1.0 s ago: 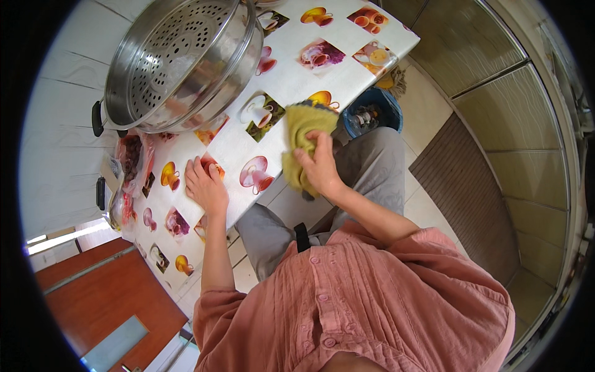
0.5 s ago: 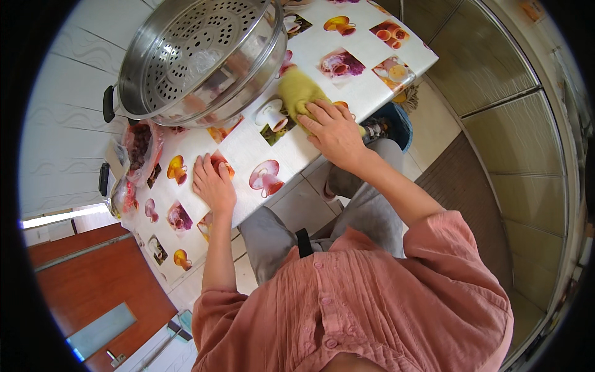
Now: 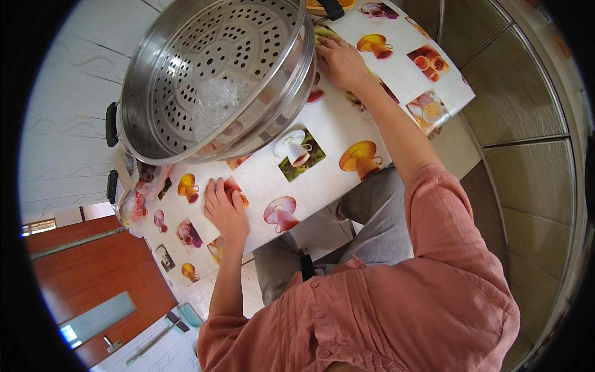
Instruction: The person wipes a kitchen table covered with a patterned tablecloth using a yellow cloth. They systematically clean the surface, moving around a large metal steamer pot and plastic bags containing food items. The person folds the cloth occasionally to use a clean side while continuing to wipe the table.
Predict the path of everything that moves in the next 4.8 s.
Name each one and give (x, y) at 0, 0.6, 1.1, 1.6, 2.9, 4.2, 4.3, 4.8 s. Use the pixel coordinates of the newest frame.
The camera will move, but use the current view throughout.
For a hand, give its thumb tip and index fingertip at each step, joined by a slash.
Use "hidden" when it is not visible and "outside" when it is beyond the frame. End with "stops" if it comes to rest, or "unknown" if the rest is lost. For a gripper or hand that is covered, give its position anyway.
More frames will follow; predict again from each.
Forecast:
yellow cloth: (325, 36) (382, 13) (442, 78) (321, 156) (278, 203) (273, 176) (291, 166) (220, 154)
right hand: (320, 61)/(314, 47) (384, 21)/(382, 10) (442, 74)/(446, 64) (330, 184)/(323, 171) (279, 220)/(268, 196) (337, 230)/(335, 220) (343, 230)/(340, 220) (388, 230)/(387, 222)

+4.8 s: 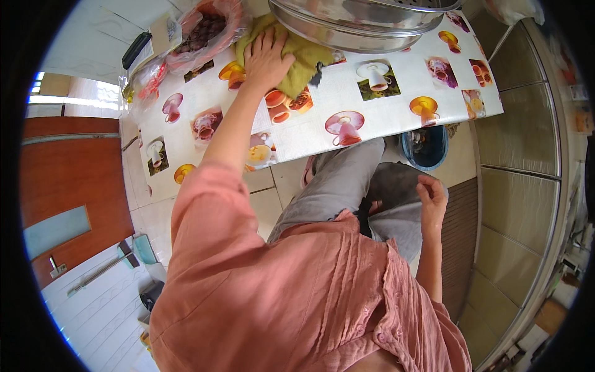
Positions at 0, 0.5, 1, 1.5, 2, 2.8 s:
yellow cloth: (284, 58) (241, 98) (168, 151) (244, 138) (335, 111) (472, 88)
left hand: (290, 55)/(284, 31) (237, 104)/(237, 82) (173, 159)/(168, 140) (262, 166)/(258, 138) (347, 135)/(357, 107) (479, 108)/(484, 92)
right hand: (420, 185)/(420, 179) (414, 181)/(413, 174) (419, 189)/(419, 182) (409, 183)/(409, 177) (432, 187)/(433, 182) (442, 183)/(442, 180)

